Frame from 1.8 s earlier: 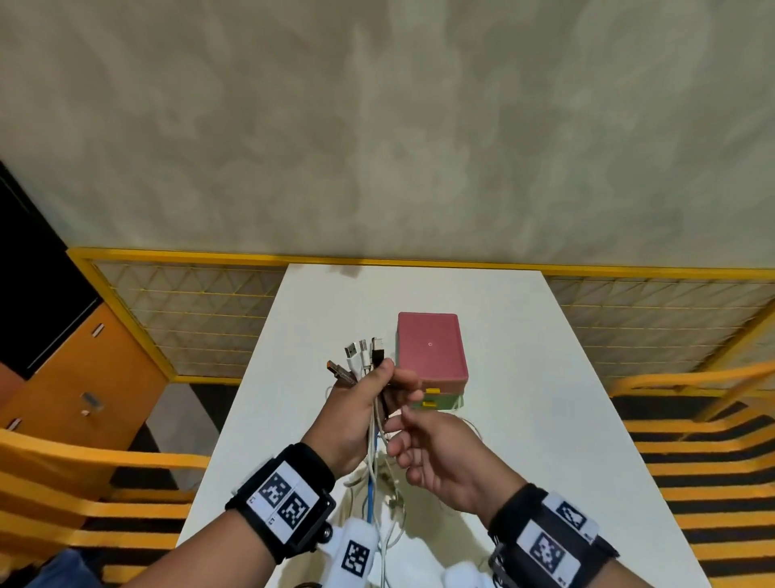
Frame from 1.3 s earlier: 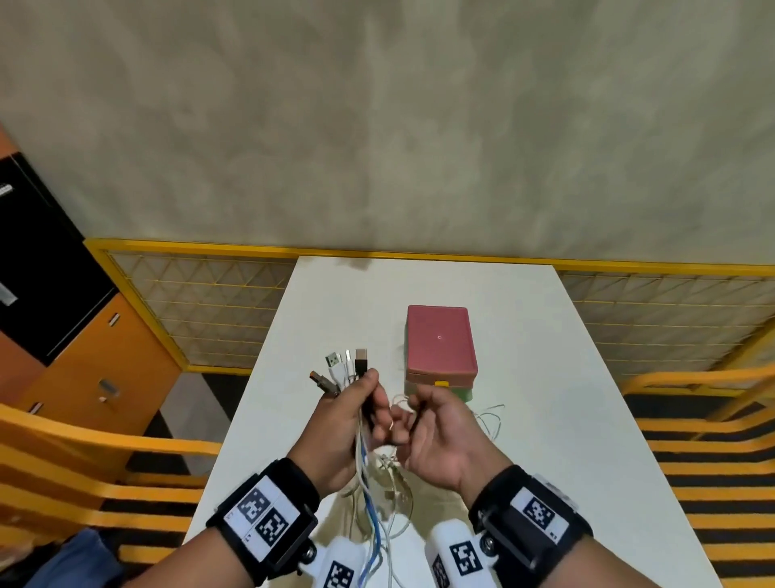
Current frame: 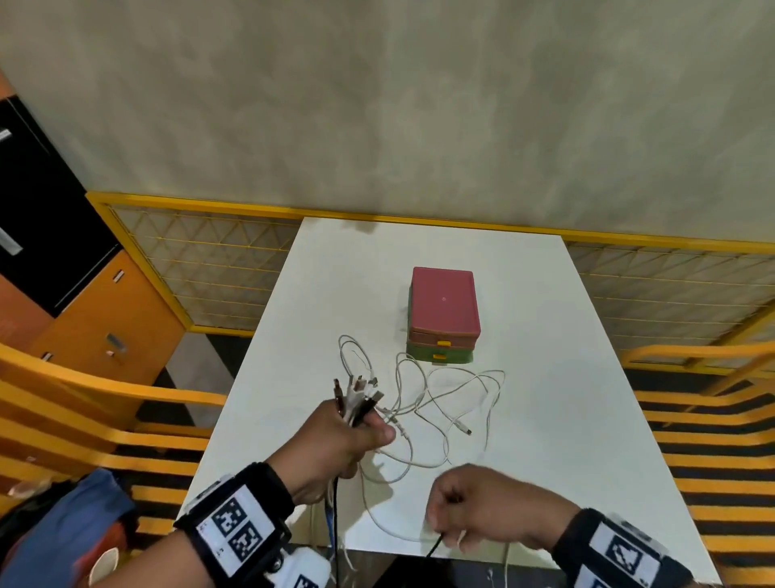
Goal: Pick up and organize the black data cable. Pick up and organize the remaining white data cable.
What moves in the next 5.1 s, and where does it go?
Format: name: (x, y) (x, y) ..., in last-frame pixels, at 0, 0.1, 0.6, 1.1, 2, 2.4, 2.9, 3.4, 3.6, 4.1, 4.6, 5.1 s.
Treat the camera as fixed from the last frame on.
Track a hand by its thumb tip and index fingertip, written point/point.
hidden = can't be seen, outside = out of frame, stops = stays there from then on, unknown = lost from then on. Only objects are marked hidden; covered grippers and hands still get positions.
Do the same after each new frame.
bundle of data cables: (349, 430) (345, 423) (324, 412) (319, 373) (396, 373) (360, 366) (342, 402) (310, 431) (292, 472) (391, 394) (372, 450) (305, 482)
left hand: (389, 431)/(376, 434) (382, 405)/(381, 416) (343, 364)/(370, 386) (327, 334)/(363, 343) (432, 331)/(455, 365) (377, 308)/(414, 334) (363, 349)/(396, 384) (345, 395)/(356, 437) (334, 468)/(322, 515) (419, 409)/(412, 401) (384, 465)/(376, 468) (334, 503)/(320, 505)
right hand: (436, 520)/(434, 525) (432, 554)/(423, 559) (395, 386)/(385, 386) (388, 397)/(380, 389) (423, 320)/(411, 306) (434, 391)/(423, 428) (397, 386)/(390, 391) (428, 367)/(423, 368) (450, 363)/(445, 368) (417, 370)/(386, 374) (431, 361)/(424, 363) (461, 348)/(452, 347)

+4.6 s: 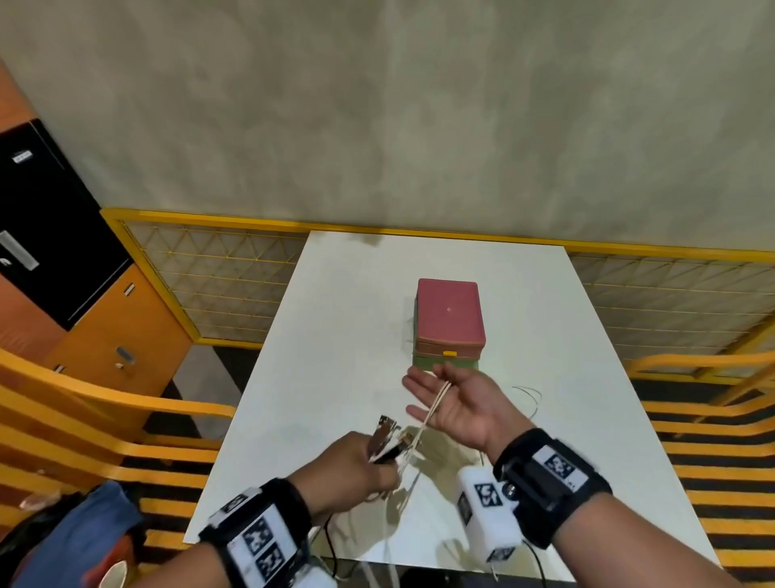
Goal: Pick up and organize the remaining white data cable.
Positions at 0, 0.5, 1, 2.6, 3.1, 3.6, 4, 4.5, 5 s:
bundle of data cables: (381, 458) (316, 490) (400, 407) hidden hidden (373, 394) (416, 402) (399, 395) (377, 423)
thin white data cable: (467, 405) (467, 405) (467, 405) (467, 405) (467, 405) (464, 427) (465, 429) (452, 440) (412, 420)
left hand: (393, 474)/(386, 476) (345, 511)/(331, 513) (422, 424)/(424, 409) unknown
right hand: (438, 370)/(431, 372) (467, 358)/(458, 357) (416, 380)/(403, 381) unknown

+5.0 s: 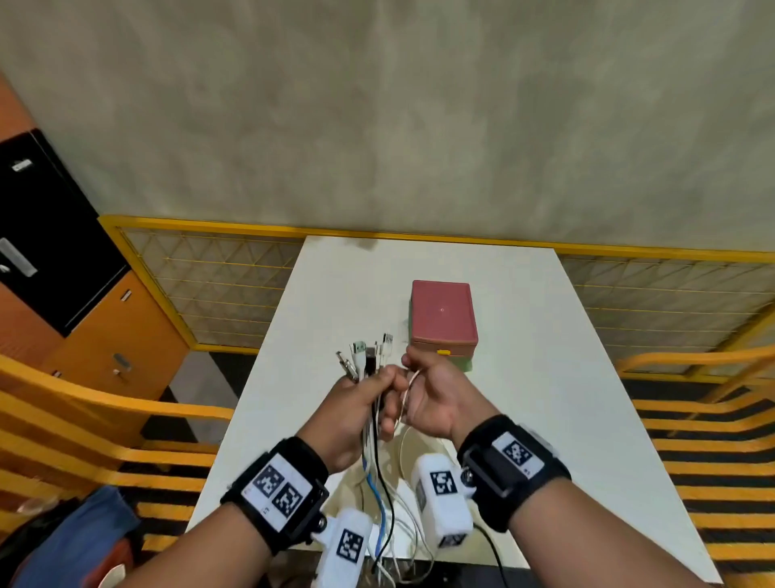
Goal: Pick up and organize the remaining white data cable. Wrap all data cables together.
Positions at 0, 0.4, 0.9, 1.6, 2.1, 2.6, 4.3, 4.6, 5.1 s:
bundle of data cables: (372, 415) (316, 478) (375, 364) (296, 555) (369, 421) (378, 411) (347, 408) (386, 391) (387, 333)
thin white data cable: (406, 412) (409, 424) (450, 378) (412, 453) (416, 439) (424, 415) (431, 493) hidden hidden
left hand: (392, 368)/(405, 388) (350, 483)/(331, 513) (412, 374)/(402, 361) (309, 574)/outside (388, 441)/(365, 406) (409, 421)/(394, 433) (376, 346)/(388, 381) (413, 330)/(423, 370) (433, 315)/(463, 332)
right hand: (406, 350)/(404, 364) (443, 323)/(434, 330) (399, 363)/(375, 357) (497, 339)/(486, 338) (429, 371)/(415, 372) (430, 363)/(414, 366) (457, 578)/(455, 585) (382, 446)/(384, 369) (393, 366)/(376, 368)

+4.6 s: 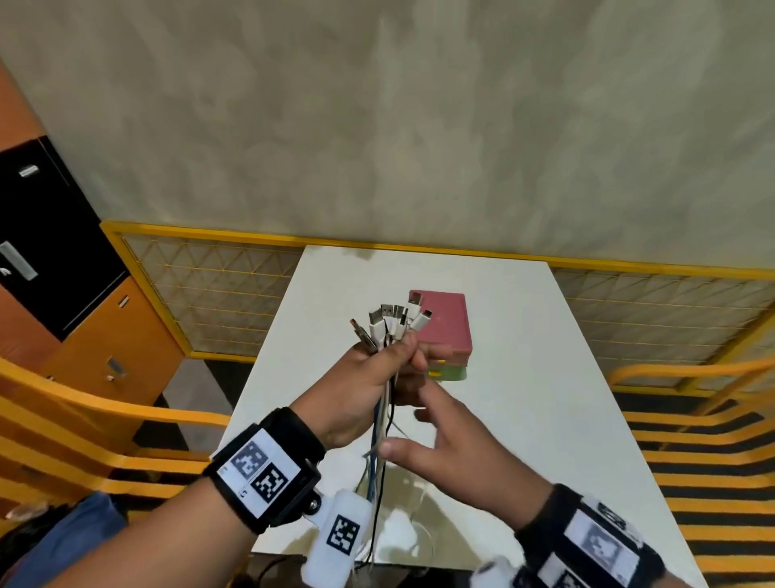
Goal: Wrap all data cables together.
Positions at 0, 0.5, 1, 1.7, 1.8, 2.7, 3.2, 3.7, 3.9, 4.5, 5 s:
bundle of data cables: (385, 390) (387, 335) (359, 268) (367, 304) (358, 301) (325, 305) (350, 367) (336, 325) (340, 317) (327, 304) (341, 314)
left hand: (411, 333)/(420, 371) (430, 318)/(458, 335) (344, 139)/(419, 162) (382, 283)/(402, 295) (368, 267)/(400, 282) (340, 224)/(378, 222) (369, 390)/(383, 392) (348, 264)/(387, 282) (350, 264)/(393, 266) (324, 213)/(341, 233) (340, 229)/(350, 255)
right hand: (381, 442)/(383, 370) (392, 366)/(376, 366) (351, 400)/(365, 409) (386, 308)/(374, 312) (378, 303)/(353, 281) (327, 418)/(327, 418) (366, 373)/(374, 370) (327, 345)/(314, 268) (335, 346)/(330, 256) (316, 393)/(357, 326) (324, 389)/(323, 389)

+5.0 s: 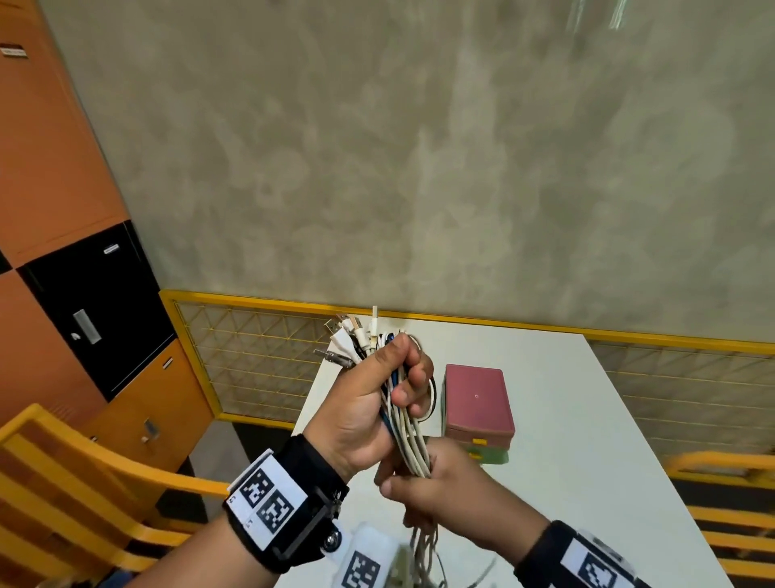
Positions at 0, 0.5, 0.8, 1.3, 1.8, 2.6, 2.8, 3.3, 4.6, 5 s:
bundle of data cables: (402, 412) (422, 479) (409, 428) (422, 424) (417, 401) (464, 499) (470, 520) (493, 501) (486, 487) (484, 475)
left hand: (406, 335)/(415, 359) (450, 511)/(436, 528) (426, 430)/(429, 440) (444, 401)/(452, 402) (432, 376)/(434, 378) (487, 472)/(478, 493) (489, 493)/(492, 511) (513, 526)/(523, 499) (498, 473)/(495, 480) (494, 455)/(502, 448)
right hand: (381, 486)/(381, 486) (443, 460)/(440, 461) (435, 433)/(441, 443) (434, 469)/(436, 410) (497, 457)/(500, 431) (470, 437)/(442, 475) (469, 448)/(446, 483) (484, 489)/(470, 460) (482, 448)/(466, 436) (481, 427)/(461, 416)

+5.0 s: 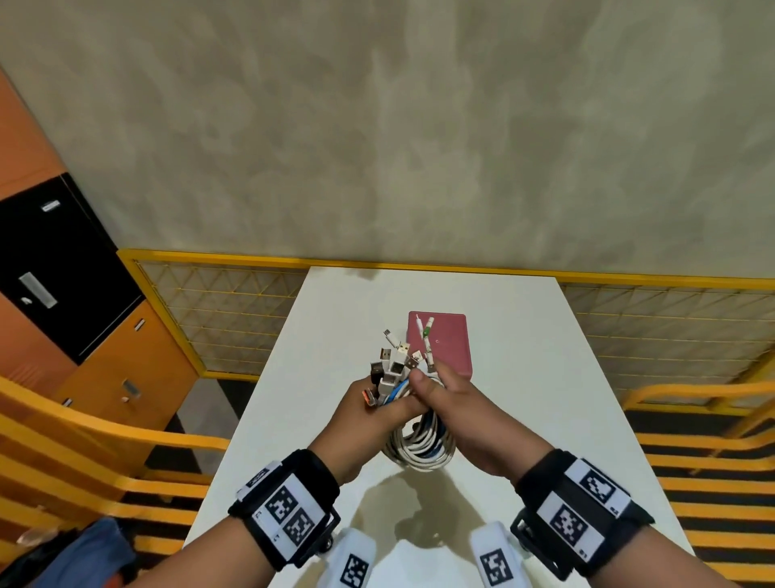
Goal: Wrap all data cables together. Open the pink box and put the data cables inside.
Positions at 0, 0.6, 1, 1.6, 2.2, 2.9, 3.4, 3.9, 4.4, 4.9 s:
bundle of data cables: (414, 415) (411, 413) (390, 376) (419, 432) (422, 464) (414, 440) (403, 439) (360, 426) (372, 419) (401, 439)
pink box with sliding drawer: (440, 347) (440, 347) (440, 347) (440, 347) (440, 347) (440, 347) (440, 347) (436, 345) (436, 353) (440, 370)
left hand: (424, 395)/(433, 388) (414, 382)/(424, 374) (378, 352)/(386, 343) (420, 411)/(432, 398) (438, 446)/(450, 418) (427, 427)/(432, 410) (413, 424)/(421, 413) (368, 414)/(378, 405) (381, 405)/(388, 401) (406, 423)/(413, 418)
right hand: (409, 367)/(398, 359) (410, 329)/(403, 329) (474, 348)/(455, 363) (438, 390)/(415, 383) (434, 428)/(416, 403) (426, 405)/(429, 373) (418, 380)/(421, 376) (440, 385)/(437, 395) (435, 409)/(429, 415) (441, 440)/(430, 452)

